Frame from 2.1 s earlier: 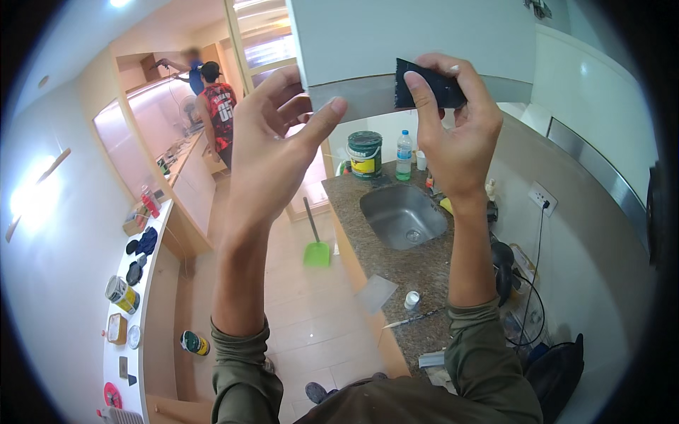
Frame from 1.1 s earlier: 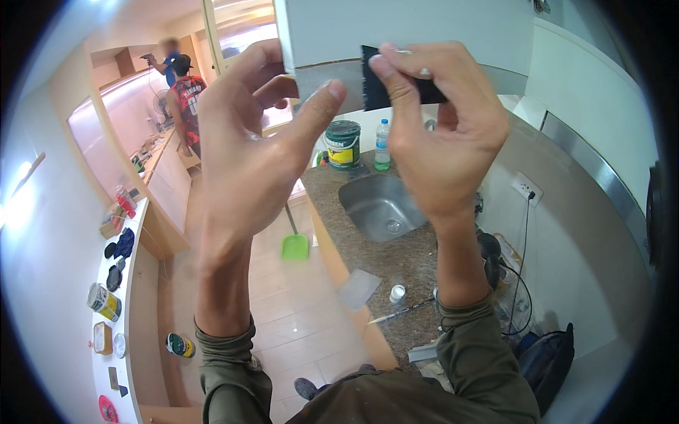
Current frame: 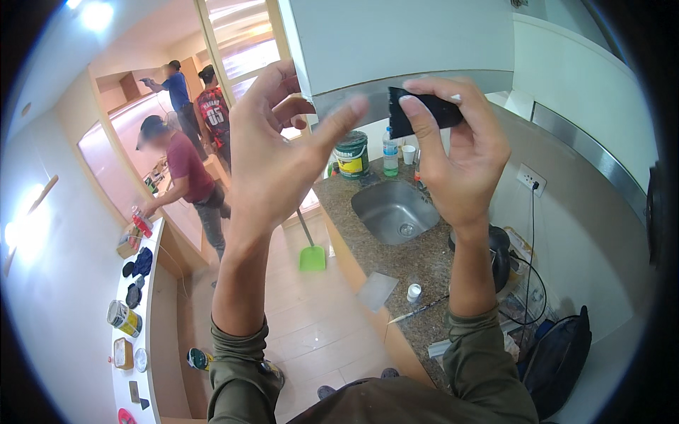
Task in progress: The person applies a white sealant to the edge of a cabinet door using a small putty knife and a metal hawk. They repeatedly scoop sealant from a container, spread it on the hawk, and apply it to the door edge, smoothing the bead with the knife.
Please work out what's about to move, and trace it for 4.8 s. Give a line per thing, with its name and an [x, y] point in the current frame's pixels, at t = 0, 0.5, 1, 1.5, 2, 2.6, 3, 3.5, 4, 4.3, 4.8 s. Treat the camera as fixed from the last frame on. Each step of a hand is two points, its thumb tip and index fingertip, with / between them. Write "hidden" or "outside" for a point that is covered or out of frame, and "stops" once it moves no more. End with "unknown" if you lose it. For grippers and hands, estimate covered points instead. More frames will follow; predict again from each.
small black putty knife: [422, 113] [421, 230] [443, 91] [435, 92] [431, 91] [396, 91] [401, 89] [385, 90] [426, 144] [447, 177] [384, 103]
pale grey cabinet door with metal edge strip: [403, 45] [410, 41] [410, 41] [407, 49] [392, 56] [378, 53] [379, 47] [398, 35] [400, 44] [400, 44] [387, 6]
left hand: [360, 103]/[328, 77] [360, 266]/[347, 219] [300, 164]/[272, 125] [375, 93]/[350, 81] [370, 92]/[344, 82] [375, 91]/[347, 81] [381, 88]/[358, 81] [386, 104]/[359, 88] [348, 215]/[344, 187] [248, 180]/[250, 164] [348, 100]/[339, 76]
right hand: [413, 99]/[418, 89] [398, 234]/[401, 215] [446, 82]/[448, 71] [425, 80]/[434, 79] [417, 80]/[421, 77] [389, 76]/[396, 73] [391, 70]/[395, 69] [364, 78]/[379, 72] [391, 209]/[399, 204] [440, 180]/[450, 164] [388, 127]/[396, 96]

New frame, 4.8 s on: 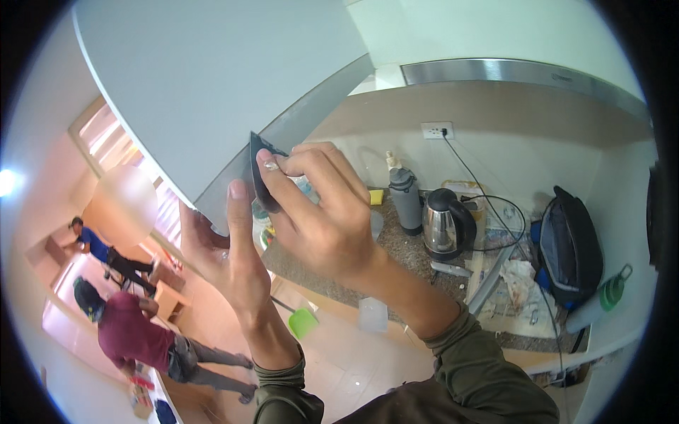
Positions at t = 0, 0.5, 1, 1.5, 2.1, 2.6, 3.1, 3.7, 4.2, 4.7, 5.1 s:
small black putty knife: [262, 170] [250, 171] [272, 141] [286, 119] [275, 140] [319, 94] [344, 75] [327, 94] [359, 67] [373, 66] [329, 80]
pale grey cabinet door with metal edge strip: [217, 74] [211, 79] [213, 84] [211, 87] [219, 84] [225, 78] [231, 67] [234, 47] [228, 51] [221, 46] [217, 64]
left hand: [230, 187]/[211, 167] [228, 189]/[208, 168] [220, 191]/[201, 173] [219, 193]/[193, 176] [212, 203]/[193, 185] [203, 211]/[185, 196] [195, 213]/[182, 201] [193, 238]/[173, 218] [192, 239]/[170, 219] [199, 231]/[177, 209] [198, 221]/[183, 201]
right hand: [280, 187]/[267, 157] [264, 192]/[252, 161] [279, 161]/[276, 135] [290, 139]/[285, 111] [284, 148]/[279, 125] [322, 106]/[320, 88] [340, 87]/[341, 69] [336, 105]/[335, 82] [358, 77]/[359, 66] [372, 67]/[372, 62] [328, 81]/[334, 69]

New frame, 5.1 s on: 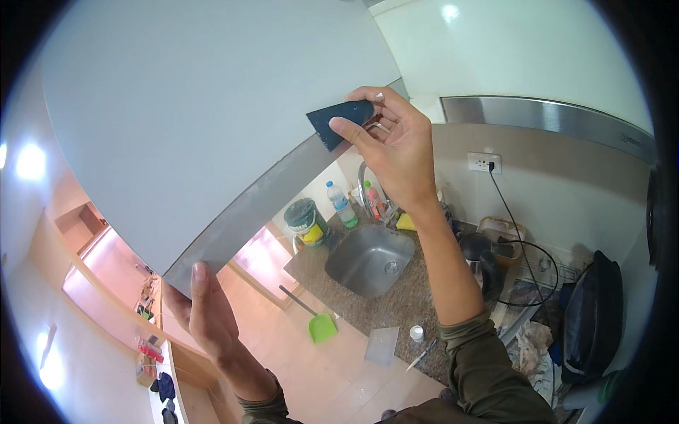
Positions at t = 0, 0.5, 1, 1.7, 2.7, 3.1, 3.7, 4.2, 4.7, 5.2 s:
small black putty knife: [338, 120] [273, 177] [303, 153] [295, 143] [292, 151] [300, 145] [330, 125] [292, 137] [308, 133] [331, 131]
pale grey cabinet door with metal edge strip: [202, 106] [207, 138] [215, 155] [226, 187] [224, 184] [222, 183] [225, 173] stops
left hand: [190, 268]/[180, 243] [187, 270]/[176, 246] [270, 210]/[257, 192] [270, 212]/[265, 197] [272, 209]/[265, 200] [274, 209]/[269, 199] [273, 214]/[263, 198] [278, 208]/[263, 192] [280, 210]/[265, 196] [280, 208]/[277, 196]
right hand: [337, 121]/[346, 104] [280, 174]/[285, 151] [349, 146]/[317, 147] [345, 123]/[299, 132] [333, 131]/[298, 144] [337, 132]/[304, 139] [331, 147]/[308, 140] [307, 151]/[289, 148] [306, 155]/[291, 147] [321, 145]/[319, 132]

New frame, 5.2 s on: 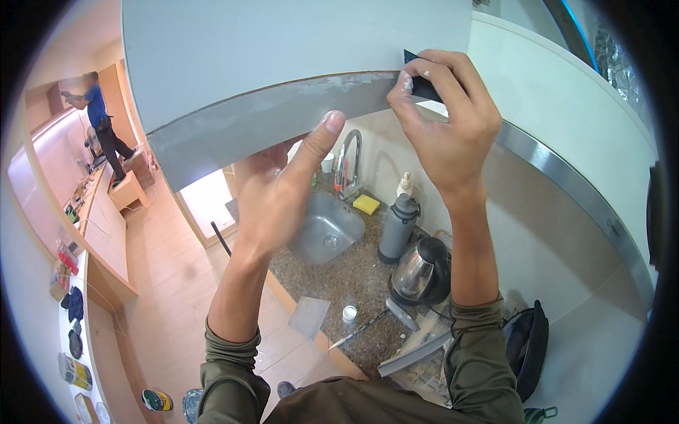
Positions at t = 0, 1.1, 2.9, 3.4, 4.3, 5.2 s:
small black putty knife: [421, 81] hidden [168, 389] [193, 375] [121, 397] [77, 379]
wide blue-grey metal scraper: hidden hidden outside outside hidden [83, 388]
pale grey cabinet door with metal edge strip: [286, 58] outside hidden hidden hidden hidden
left hand: [339, 121]/[324, 110] [410, 188]/[433, 147] [160, 420]/[167, 423] outside unknown
right hand: [399, 86]/[412, 74] [435, 189]/[439, 181] [166, 392]/[168, 391] [195, 380]/[194, 379] [120, 397]/[121, 394] [77, 375]/[77, 377]

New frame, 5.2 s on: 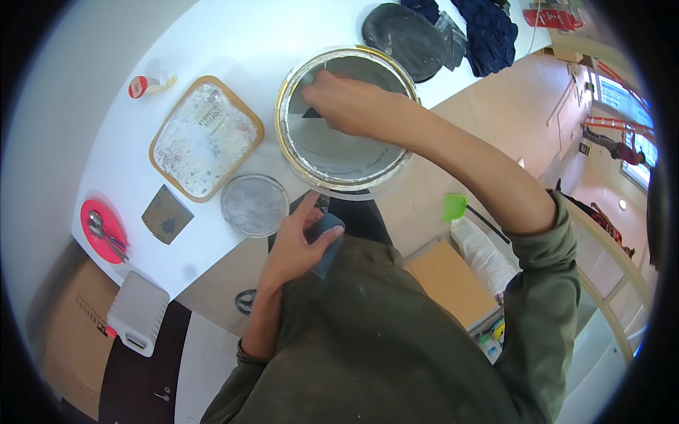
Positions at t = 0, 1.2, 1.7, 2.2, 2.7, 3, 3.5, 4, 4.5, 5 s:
small black putty knife: [314, 111] [310, 124] hidden hidden hidden hidden hidden hidden [324, 152] [332, 131]
wide blue-grey metal scraper: [327, 244] [317, 242] [328, 235] [326, 233] [326, 232] [323, 233] [324, 232] [323, 232] [322, 230] [285, 251]
left hand: [337, 231]/[316, 190] [328, 227]/[321, 205] [338, 217]/[327, 184] [337, 214]/[327, 182] [336, 214]/[326, 184] [334, 214]/[325, 186] [332, 214]/[323, 187] [332, 211]/[324, 193] [329, 209]/[324, 192] [277, 224]/[279, 217]
right hand: [329, 113]/[320, 106] [316, 123]/[305, 116] [308, 133]/[301, 128] [308, 132]/[300, 128] [302, 135]/[300, 133] [313, 133]/[310, 131] [321, 135]/[315, 134] [313, 138]/[304, 133] [319, 145]/[307, 138] [341, 125]/[333, 118]

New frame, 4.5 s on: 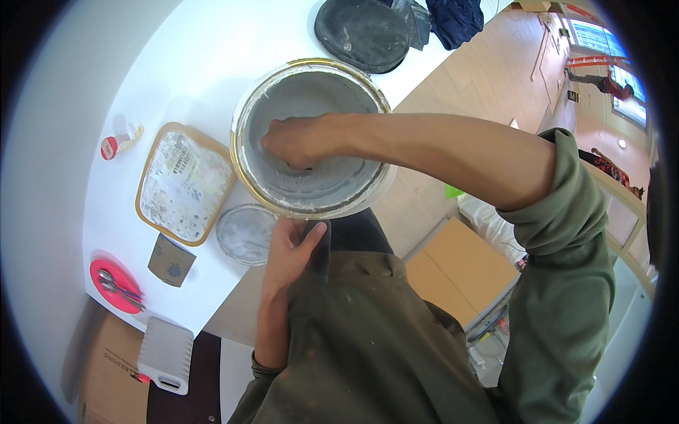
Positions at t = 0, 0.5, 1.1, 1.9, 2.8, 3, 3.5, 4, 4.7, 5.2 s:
small black putty knife: [306, 167] [306, 147] [390, 101] [387, 152] [441, 177] [450, 179] [389, 322] [385, 365] [406, 389] [401, 379]
wide blue-grey metal scraper: [319, 250] [287, 277] [261, 221] [305, 125] [372, 170] [363, 178] [337, 301] [351, 364] [379, 380] [361, 368]
left hand: [323, 226]/[315, 209] [274, 253]/[274, 245] [214, 184]/[219, 177] [241, 98]/[256, 92] [333, 138]/[336, 132] [327, 153]/[329, 146] [313, 281]/[315, 267] [360, 356]/[358, 347] [384, 377]/[381, 374] [355, 368]/[356, 363]
right hand: [299, 162]/[286, 157] [314, 139]/[304, 132] [423, 75]/[406, 74] [403, 216]/[393, 209] [463, 140]/[450, 136] [475, 144]/[462, 139] [426, 313]/[421, 305] [414, 362]/[414, 357] [418, 390]/[419, 386] [403, 380]/[401, 375]

